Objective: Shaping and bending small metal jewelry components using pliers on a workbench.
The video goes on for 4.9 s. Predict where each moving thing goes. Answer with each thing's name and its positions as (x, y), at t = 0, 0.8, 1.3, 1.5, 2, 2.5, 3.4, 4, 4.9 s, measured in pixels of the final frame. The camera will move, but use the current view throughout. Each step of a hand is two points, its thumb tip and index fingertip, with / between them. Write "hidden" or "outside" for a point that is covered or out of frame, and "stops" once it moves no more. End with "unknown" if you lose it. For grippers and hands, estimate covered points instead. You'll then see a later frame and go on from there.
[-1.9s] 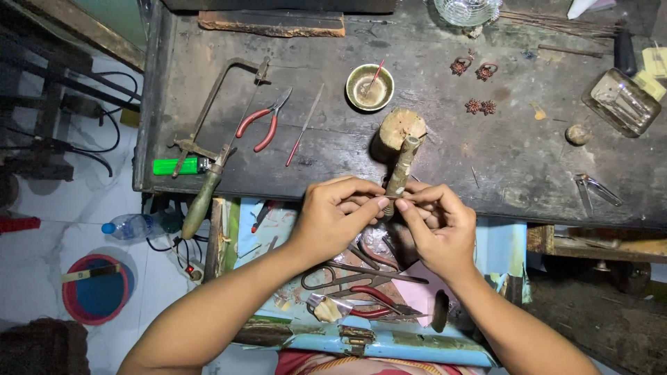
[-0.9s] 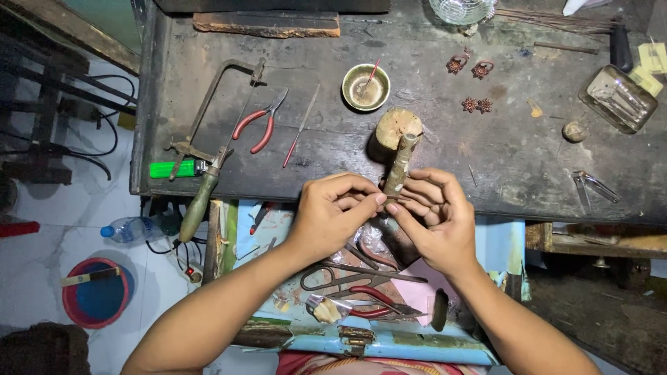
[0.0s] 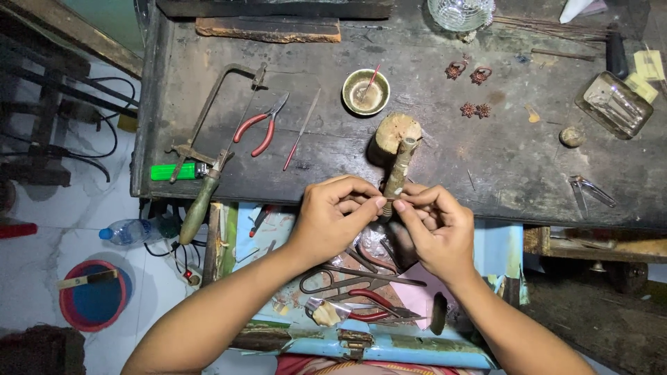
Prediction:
left hand: (378, 201)/(380, 195) (384, 201)/(384, 196) (383, 196)/(386, 189) (384, 197)/(388, 182) (387, 197)/(389, 186) stops
right hand: (402, 204)/(407, 202) (407, 203)/(411, 201) (405, 199)/(408, 192) (402, 199)/(406, 174) (403, 198)/(406, 188) (407, 200)/(411, 191) (405, 195)/(406, 184) stops

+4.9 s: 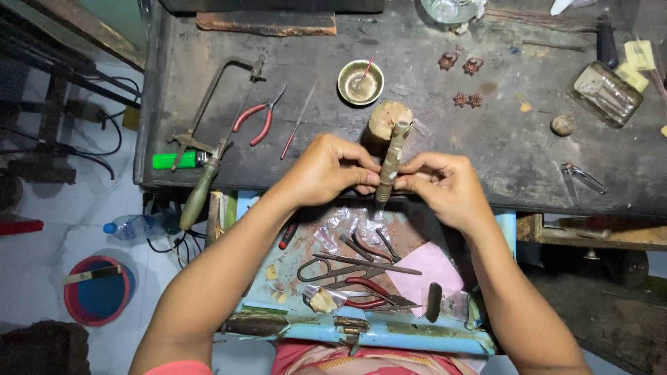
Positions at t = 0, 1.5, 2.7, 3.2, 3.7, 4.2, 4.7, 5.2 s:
thin copper wire piece: (386, 183) (397, 195) (588, 164) (413, 184) (407, 183) (413, 143) (402, 161) (403, 174)
tapered metal ring mandrel: (392, 162) (407, 175) (538, 141) (552, 159) stops
red and black combination pliers: (288, 233) (288, 233) (288, 233) (288, 233) (292, 208) (355, 225) (363, 216) (364, 227)
left hand: (379, 181)/(383, 174) (389, 185)/(393, 179) (529, 202)/(523, 191) (305, 232)/(288, 201) (296, 228)/(283, 201) (341, 245)/(362, 239) (351, 237)/(366, 232) (355, 246)/(375, 237)
right hand: (395, 179)/(398, 170) (405, 187)/(410, 190) (609, 177)/(606, 195) (430, 190)/(439, 194) (442, 197)/(422, 163) (427, 148)/(414, 137) (416, 163)/(406, 160) (417, 175)/(408, 173)

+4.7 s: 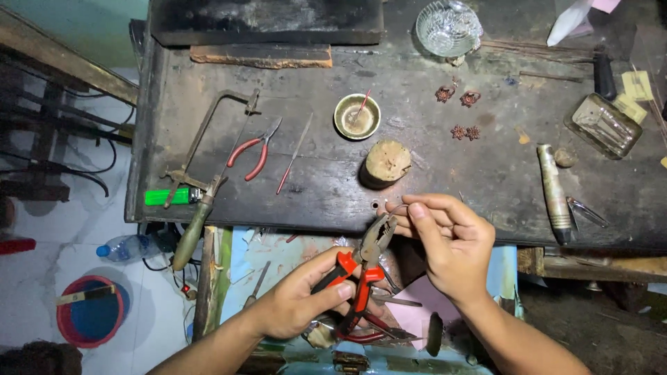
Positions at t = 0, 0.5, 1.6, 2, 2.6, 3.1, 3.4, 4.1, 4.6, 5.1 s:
thin copper wire piece: (401, 205) (403, 220) (357, 238) stops
red and black combination pliers: (362, 265) (365, 289) (304, 281) (301, 277) (292, 273) (287, 271) (290, 270) (290, 280) (303, 288) (295, 287)
left hand: (350, 288)/(365, 279) (354, 298)/(375, 284) (327, 303)/(335, 320) (326, 302)/(319, 322) (326, 298)/(331, 317) (323, 295)/(334, 318) (325, 293)/(335, 319) (327, 295)/(337, 318) (330, 303)/(350, 305) (328, 301)/(349, 302)
right hand: (416, 208)/(405, 204) (417, 222)/(408, 219) (368, 241)/(351, 246) (366, 239)/(351, 245) (366, 238)/(352, 247) (365, 240)/(351, 245) (364, 241)/(348, 245) (366, 242)/(349, 243) (365, 237)/(347, 246) (365, 236)/(353, 254)

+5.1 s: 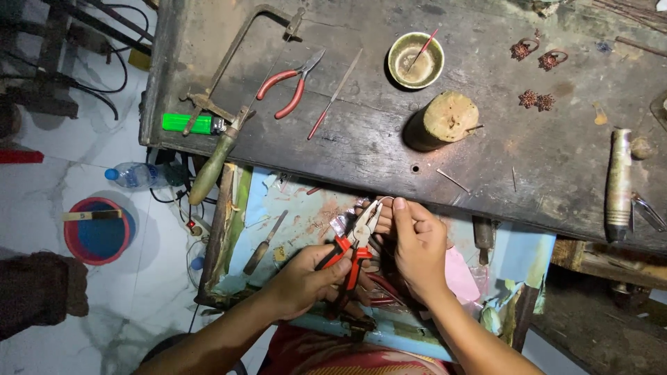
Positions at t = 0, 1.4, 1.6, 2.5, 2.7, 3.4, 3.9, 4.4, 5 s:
thin copper wire piece: (387, 197) (388, 197) (387, 197) (400, 207) (402, 215) (408, 217) (407, 213) (402, 214) (393, 200)
red and black combination pliers: (354, 244) (355, 242) (354, 242) (361, 249) (363, 258) (370, 265) (371, 259) (367, 259) (357, 244)
left hand: (351, 261)/(371, 265) (349, 257)/(370, 265) (348, 255)/(360, 270) (356, 266)/(371, 275) (358, 281)/(372, 289) (370, 289)/(386, 284) (366, 280)/(386, 278) (362, 277)/(371, 296) (353, 257)/(361, 274)
right hand: (401, 200)/(383, 217) (401, 202)/(380, 201) (399, 202)/(381, 200) (416, 210)/(384, 202) (422, 224)/(399, 217) (409, 226)/(415, 209) (421, 217)/(413, 213) (415, 215)/(409, 215) (410, 210)/(384, 207)

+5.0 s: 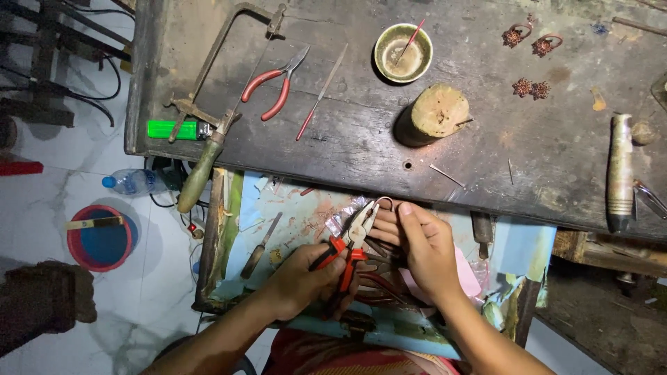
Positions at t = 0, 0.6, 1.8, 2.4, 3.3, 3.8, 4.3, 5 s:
left hand: (345, 258)/(356, 274) (348, 254)/(356, 278) (355, 259)/(365, 279) (356, 263)/(373, 281) (351, 255)/(367, 275) (351, 255)/(362, 282) (354, 265)/(374, 269) (352, 259)/(366, 276)

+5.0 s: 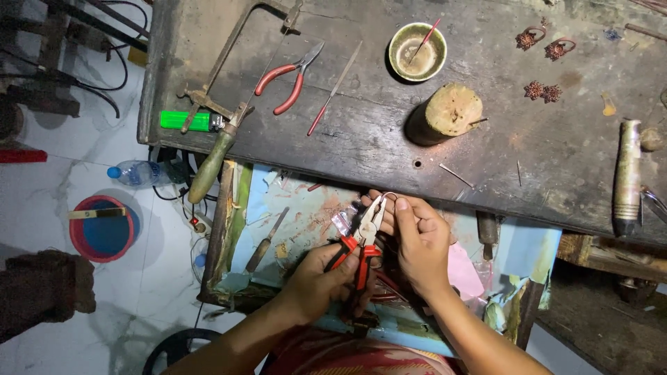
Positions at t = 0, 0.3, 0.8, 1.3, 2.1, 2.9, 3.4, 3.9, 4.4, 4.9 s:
thin copper wire piece: (391, 193) (389, 192) (388, 192) (387, 192) (388, 193) (388, 210) (386, 208) (386, 205) (380, 191) (381, 190)
red and black combination pliers: (362, 242) (359, 240) (358, 240) (359, 240) (362, 244) (374, 263) (374, 260) (374, 257) (373, 241) (375, 240)
left hand: (360, 254)/(372, 272) (356, 253)/(366, 275) (355, 251)/(364, 276) (358, 254)/(368, 281) (363, 262)/(379, 271) (372, 285)/(386, 303) (370, 278)/(391, 280) (372, 276)/(388, 296) (377, 260)/(384, 280) (381, 256)/(386, 284)
right hand: (400, 203)/(382, 196) (398, 203)/(382, 197) (383, 214)/(377, 197) (378, 217)/(377, 199) (399, 216)/(379, 199) (417, 224)/(387, 216) (401, 225)/(384, 200) (400, 222)/(385, 201) (394, 212)/(376, 196) (394, 211)/(378, 196)

